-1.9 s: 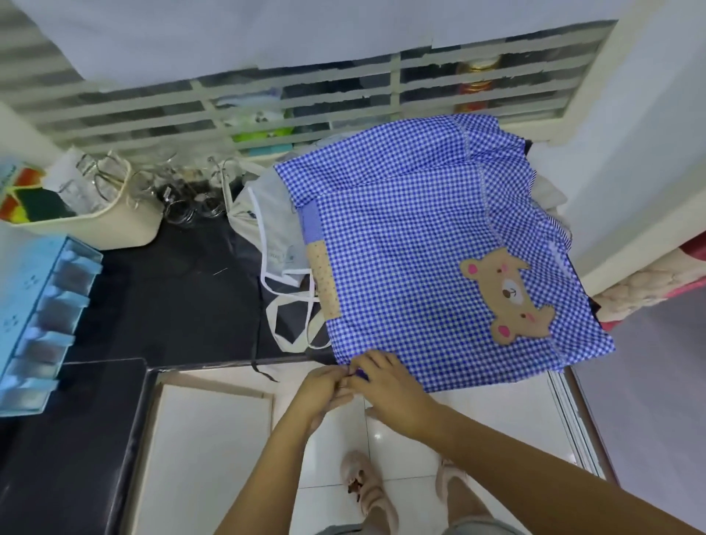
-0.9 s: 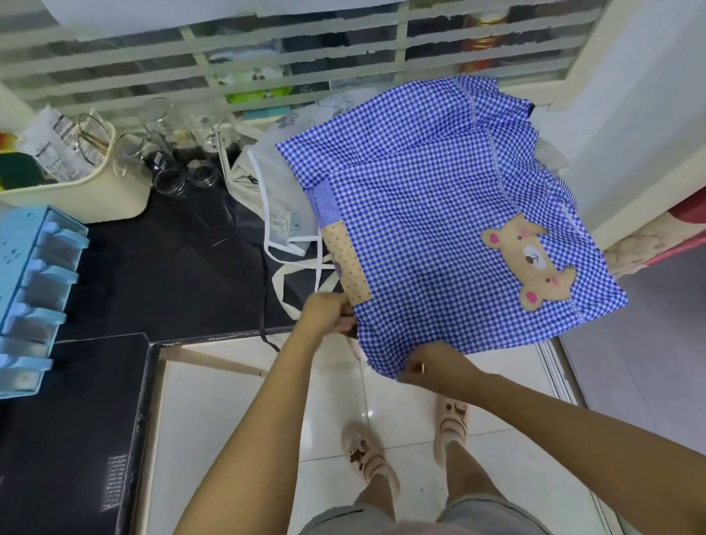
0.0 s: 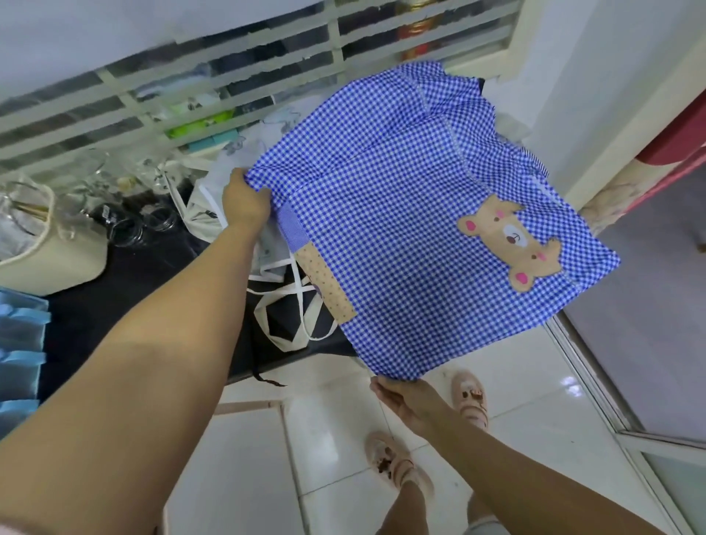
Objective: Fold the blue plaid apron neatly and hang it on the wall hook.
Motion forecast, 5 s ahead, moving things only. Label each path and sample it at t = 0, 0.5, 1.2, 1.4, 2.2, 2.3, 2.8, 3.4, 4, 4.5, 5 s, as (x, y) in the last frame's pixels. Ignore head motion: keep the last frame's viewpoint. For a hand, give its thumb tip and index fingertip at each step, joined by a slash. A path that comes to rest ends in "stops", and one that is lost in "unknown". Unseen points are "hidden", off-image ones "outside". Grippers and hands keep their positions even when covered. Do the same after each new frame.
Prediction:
blue plaid apron: (425, 215) (418, 212) (406, 213) (408, 221) (452, 235) (461, 226) (496, 225) (492, 210) (471, 172) (419, 172) (424, 189)
left hand: (261, 191)/(248, 173) (206, 136)/(217, 142) (316, 244)/(312, 257) (321, 277)/(319, 271) (459, 132)/(415, 79) (481, 131)/(443, 75) (564, 144)/(504, 144) (434, 128)/(380, 126) (379, 82)/(389, 80) (314, 147)/(266, 135) (464, 235)/(416, 197)
right hand: (377, 381)/(376, 374) (397, 392)/(397, 387) (387, 289)/(404, 243) (378, 299)/(392, 254) (482, 205)/(477, 195) (492, 206)/(480, 203) (576, 172)/(526, 216) (569, 222)/(563, 202) (460, 301)/(464, 223) (461, 296)/(470, 270) (509, 271)/(500, 292)

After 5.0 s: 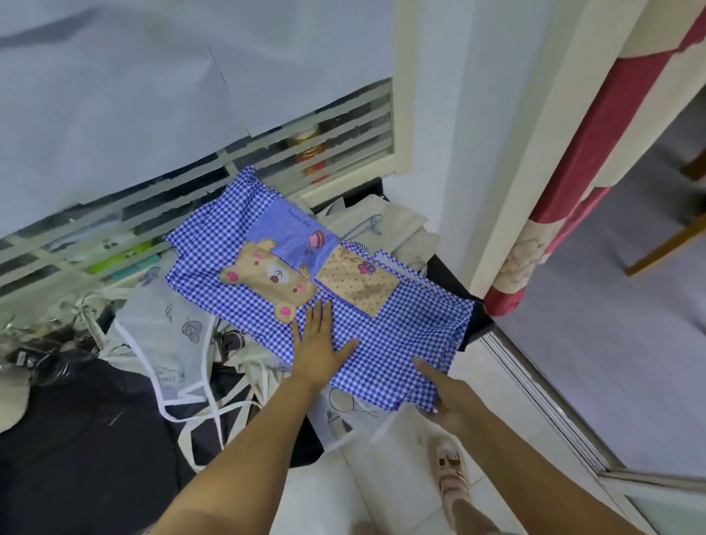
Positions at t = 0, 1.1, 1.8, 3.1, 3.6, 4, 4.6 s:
blue plaid apron: (325, 296) (327, 297) (334, 292) (394, 300) (345, 309) (348, 326) (336, 316)
left hand: (360, 340)/(324, 298) (327, 330)/(303, 320) (333, 344)/(326, 347) (383, 241)/(401, 262) (304, 320)/(298, 310) (306, 332)/(296, 324) (402, 364)/(364, 311)
right hand: (411, 363)/(415, 378) (395, 391)/(382, 422) (392, 353)/(392, 364) (442, 292)/(437, 268) (298, 391)/(291, 330) (397, 307)/(404, 291) (376, 307)/(373, 301)

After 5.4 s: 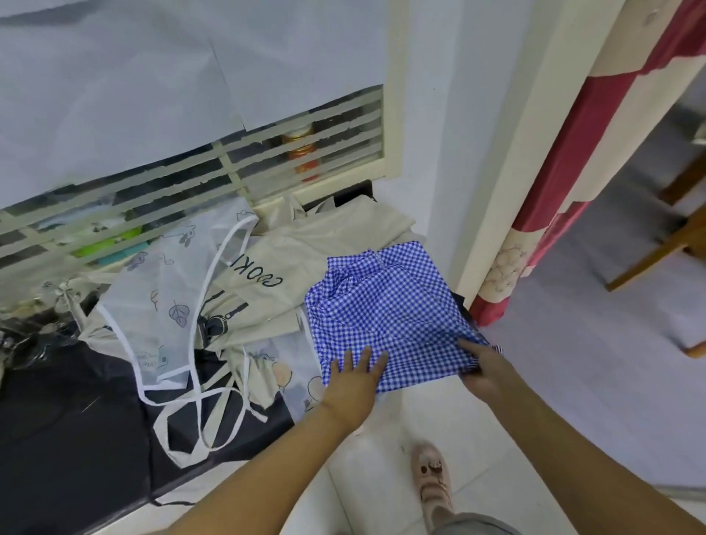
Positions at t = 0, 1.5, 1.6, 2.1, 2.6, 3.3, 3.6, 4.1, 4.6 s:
blue plaid apron: (388, 318) (376, 294) (376, 292) (373, 294) (372, 292) (371, 289) (373, 280) (282, 94) (330, 243)
left hand: (366, 382)/(382, 347) (346, 276)/(340, 282) (343, 276)/(333, 280) (335, 277)/(326, 277) (323, 296)/(318, 318) (360, 291)/(360, 298) (358, 278)/(356, 283) (273, 92)/(270, 95) (338, 272)/(342, 248)
right hand: (453, 346)/(452, 335) (421, 260)/(408, 283) (432, 243)/(407, 273) (419, 275)/(432, 288) (419, 281)/(430, 287) (421, 282)/(426, 291) (422, 277)/(426, 286) (400, 211)/(403, 211) (385, 269)/(387, 208)

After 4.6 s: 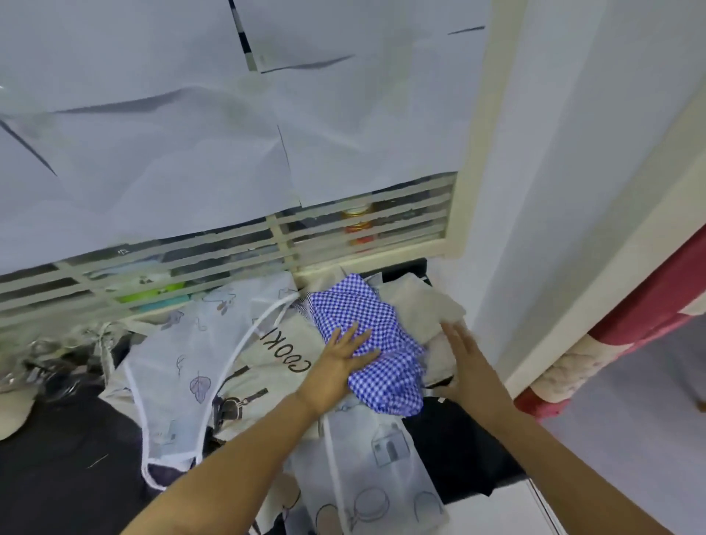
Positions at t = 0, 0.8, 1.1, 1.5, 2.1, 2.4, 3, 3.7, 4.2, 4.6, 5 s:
blue plaid apron: (370, 344) (392, 398) (397, 407) (394, 405) (394, 401) (390, 388) (389, 381) (383, 368) (385, 361) (387, 348) (385, 347)
left hand: (372, 382)/(382, 351) (388, 462)/(396, 391) (376, 461)/(405, 419) (390, 476)/(406, 429) (395, 461)/(394, 444) (379, 424)/(381, 438) (365, 393)/(356, 381) (388, 437)/(396, 398) (384, 376)/(377, 370) (388, 378)/(383, 345) (380, 355)/(377, 324)
right hand: (428, 391)/(442, 320) (419, 393)/(407, 402) (425, 397)/(417, 416) (424, 406)/(424, 389) (427, 501)/(410, 441) (418, 433)/(415, 429) (411, 383)/(423, 406) (402, 383)/(401, 381) (410, 362)/(408, 368) (412, 342)/(415, 364) (408, 334)/(418, 354)

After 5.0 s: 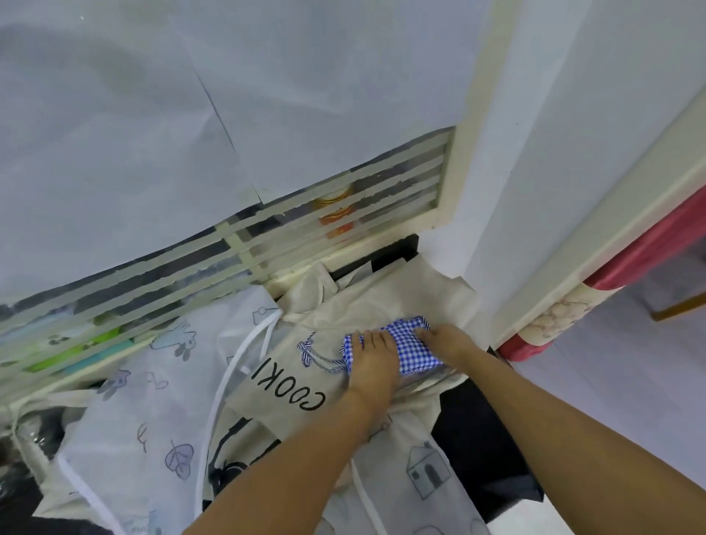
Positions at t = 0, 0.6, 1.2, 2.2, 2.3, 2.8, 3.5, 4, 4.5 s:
blue plaid apron: (393, 349) (393, 319) (376, 322) (342, 327) (331, 322) (278, 307) (349, 384) (380, 422) (409, 379)
left hand: (390, 359)/(378, 323) (383, 332)/(378, 336) (404, 350)/(381, 329) (353, 315)/(339, 317) (328, 311)/(320, 310) (288, 285)/(290, 289) (371, 369)/(367, 357) (383, 402)/(356, 402) (335, 338)/(355, 339)
right hand: (415, 327)/(433, 350) (429, 339)/(426, 344) (434, 283)/(411, 296) (359, 358)/(386, 368) (352, 349)/(387, 364) (468, 206)/(375, 163) (443, 269)/(341, 290) (415, 289)/(361, 323) (355, 179)/(357, 202)

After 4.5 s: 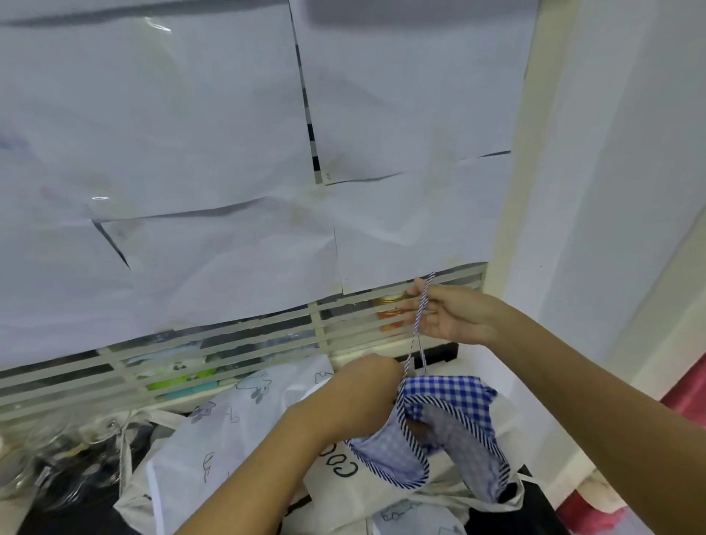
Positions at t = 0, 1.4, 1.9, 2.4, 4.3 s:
blue plaid apron: (434, 430) (420, 373) (408, 336) (435, 379) (411, 316)
left hand: (382, 386)/(396, 393) (413, 328)/(437, 333) (393, 314)/(380, 333) (428, 351)/(404, 356) (380, 282)/(377, 314)
right hand: (410, 283)/(409, 296) (382, 338)/(378, 264) (435, 258)/(421, 266) (421, 293)/(395, 301) (441, 253)/(413, 270)

